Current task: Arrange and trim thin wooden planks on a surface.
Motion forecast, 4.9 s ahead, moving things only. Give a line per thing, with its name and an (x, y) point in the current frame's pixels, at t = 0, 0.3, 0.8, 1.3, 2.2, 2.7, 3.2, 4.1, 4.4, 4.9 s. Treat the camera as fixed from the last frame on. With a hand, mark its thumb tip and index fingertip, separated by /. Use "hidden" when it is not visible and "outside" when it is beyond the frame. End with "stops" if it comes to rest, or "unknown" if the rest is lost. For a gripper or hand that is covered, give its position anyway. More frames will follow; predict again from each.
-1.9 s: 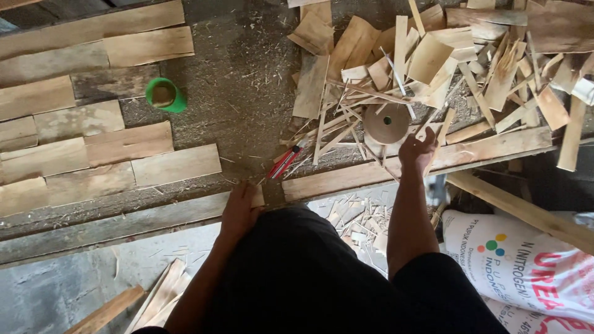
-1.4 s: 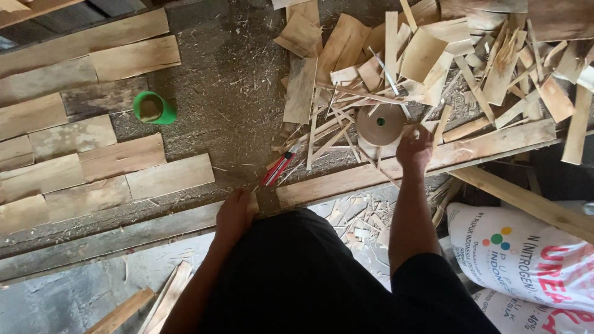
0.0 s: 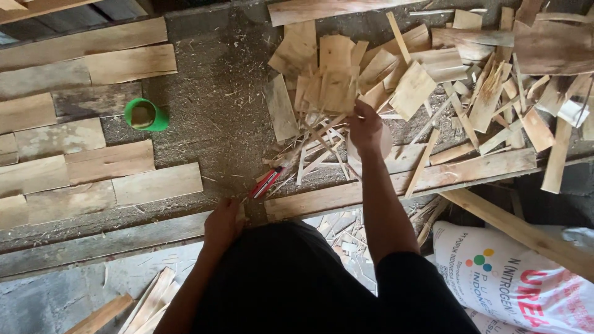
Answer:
narrow wood strip: (422, 162) (422, 162) (422, 162) (422, 162) (422, 162) (422, 162) (404, 169) (359, 153) stops
wide tan veneer scrap: (338, 90) (321, 90) stops
left hand: (244, 222)/(237, 199) (246, 220)/(237, 199) (247, 214)/(240, 197) (316, 290)/(311, 283) (314, 333)/(302, 322) (376, 323)/(357, 312) (364, 308)/(358, 301) (291, 230)/(286, 230) (282, 224)/(281, 224) (284, 223)/(273, 208)
right hand: (349, 117)/(355, 101) (367, 131)/(373, 115) (341, 173)/(341, 165) (305, 189)/(308, 180) (309, 189)/(316, 184) (305, 223)/(303, 215) (385, 185)/(404, 173) (362, 190)/(369, 176) (372, 186)/(370, 172) (411, 185)/(406, 177)

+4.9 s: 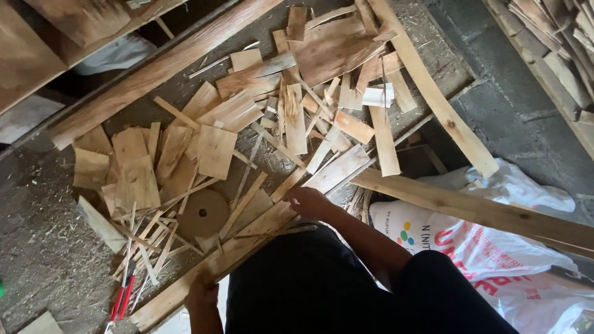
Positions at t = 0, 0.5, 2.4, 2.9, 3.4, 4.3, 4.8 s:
long pale plank with a knot: hidden hidden hidden outside outside (287, 87) (274, 87)
short reddish plank: hidden hidden hidden outside outside (322, 54) (311, 79)
left hand: (218, 283)/(204, 273) (221, 271)/(218, 271) unknown
right hand: (292, 206)/(285, 201) (291, 207)/(286, 200) outside outside outside (302, 113)/(297, 92) (299, 122)/(314, 80)

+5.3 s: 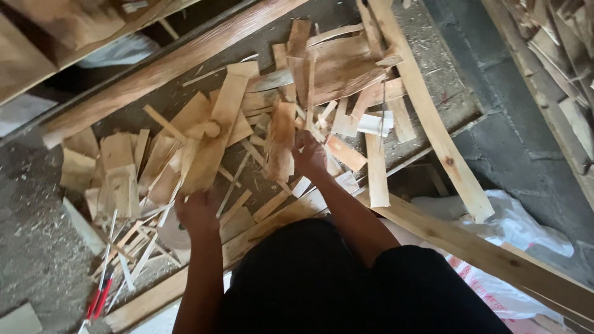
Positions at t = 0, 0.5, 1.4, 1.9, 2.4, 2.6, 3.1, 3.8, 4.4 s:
dark-stained yellowish plank: hidden hidden hidden hidden hidden hidden hidden (500, 42) (302, 107)
short reddish plank: (280, 141) (286, 130) stops
short tan plank: hidden hidden (505, 1) (331, 60) (245, 146) (231, 159) (222, 165) (227, 170) (257, 126)
left hand: (199, 192)/(192, 187) (198, 213)/(177, 219) (206, 208)/(181, 217) (259, 155)/(268, 154) (262, 150)/(268, 152) (246, 158)/(248, 160) (239, 166)/(239, 166) (243, 169)/(240, 166) (267, 149)/(274, 145)
right hand: (294, 147)/(299, 136) (447, 35)/(464, 32) outside (317, 109)/(311, 110) (373, 128)/(374, 123) (503, 73)/(507, 74) (546, 73)/(553, 76) (465, 43)/(468, 40) (326, 140)/(322, 129)

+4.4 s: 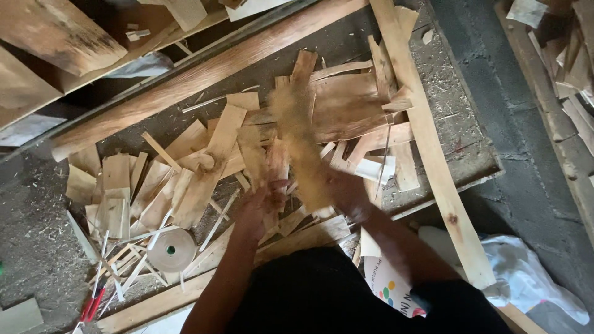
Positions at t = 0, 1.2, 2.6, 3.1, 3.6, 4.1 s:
dark-stained yellowish plank: (300, 144) (243, 207) (250, 209) (252, 208) (250, 204) (253, 203)
left hand: (261, 186)/(270, 181) (235, 197)/(252, 195) (244, 199)/(258, 195) (245, 198)/(258, 194) (246, 195)/(258, 191) (257, 193)/(266, 194)
right hand: (323, 179)/(320, 166) (534, 111)/(526, 113) (523, 54)/(538, 54) (527, 37)/(542, 51) (528, 37)/(544, 44) (467, 59)/(477, 59)

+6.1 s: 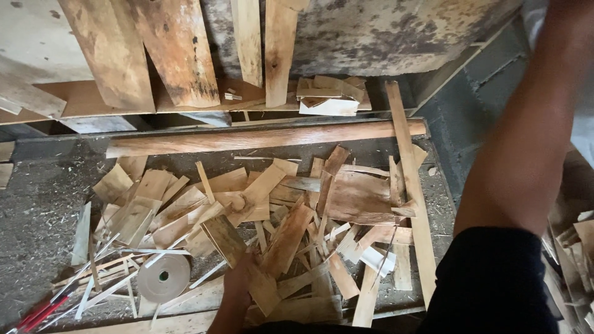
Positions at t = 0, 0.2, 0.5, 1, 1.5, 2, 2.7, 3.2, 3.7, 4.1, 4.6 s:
red utility knife: (39, 315) (39, 315) (39, 315) (39, 315) (39, 315) (39, 315) (39, 315) (39, 315) (55, 309) (66, 305) (36, 259)
dark-stained yellowish plank: (240, 263) (242, 262) (241, 258) (255, 245) (248, 252) (240, 257) (252, 232) (166, 259) (107, 286) (102, 289) (78, 294)
long reddish-brown plank: hidden hidden (535, 99) (391, 197) (313, 209) (337, 199) (293, 214) stops
left hand: (248, 251)/(255, 254) (249, 252)/(255, 254) (251, 253)/(253, 252) (243, 239)/(262, 235) (237, 248)/(255, 246) (225, 254)/(247, 248) (221, 239)/(238, 245) (159, 270)/(167, 266) (115, 297)/(113, 283) (102, 301)/(101, 288) (86, 306)/(86, 299)

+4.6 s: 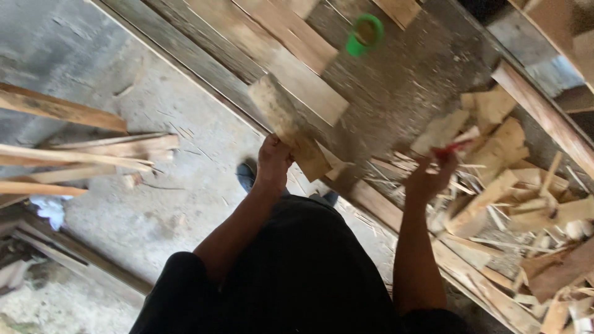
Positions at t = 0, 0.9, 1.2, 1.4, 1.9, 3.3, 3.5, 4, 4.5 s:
red utility knife: (451, 149) (186, 49) (177, 9) outside outside outside outside outside outside
dark-stained yellowish plank: (289, 127) (218, 81) (222, 50) (231, 31) (245, 35) (242, 50) (247, 55) (239, 39) (186, 29)
left hand: (290, 144)/(289, 137) (224, 99)/(223, 86) (162, 51)/(176, 50) (164, 1)/(171, 8) outside/(177, 0) outside outside outside (174, 15)/(177, 12)
right hand: (432, 154)/(450, 148) (244, 95)/(247, 89) (237, 75)/(240, 73) (237, 57)/(242, 56) (238, 65)/(243, 66) (234, 76)/(241, 77) (237, 80)/(244, 81) (234, 65)/(240, 67) (202, 44)/(209, 44)

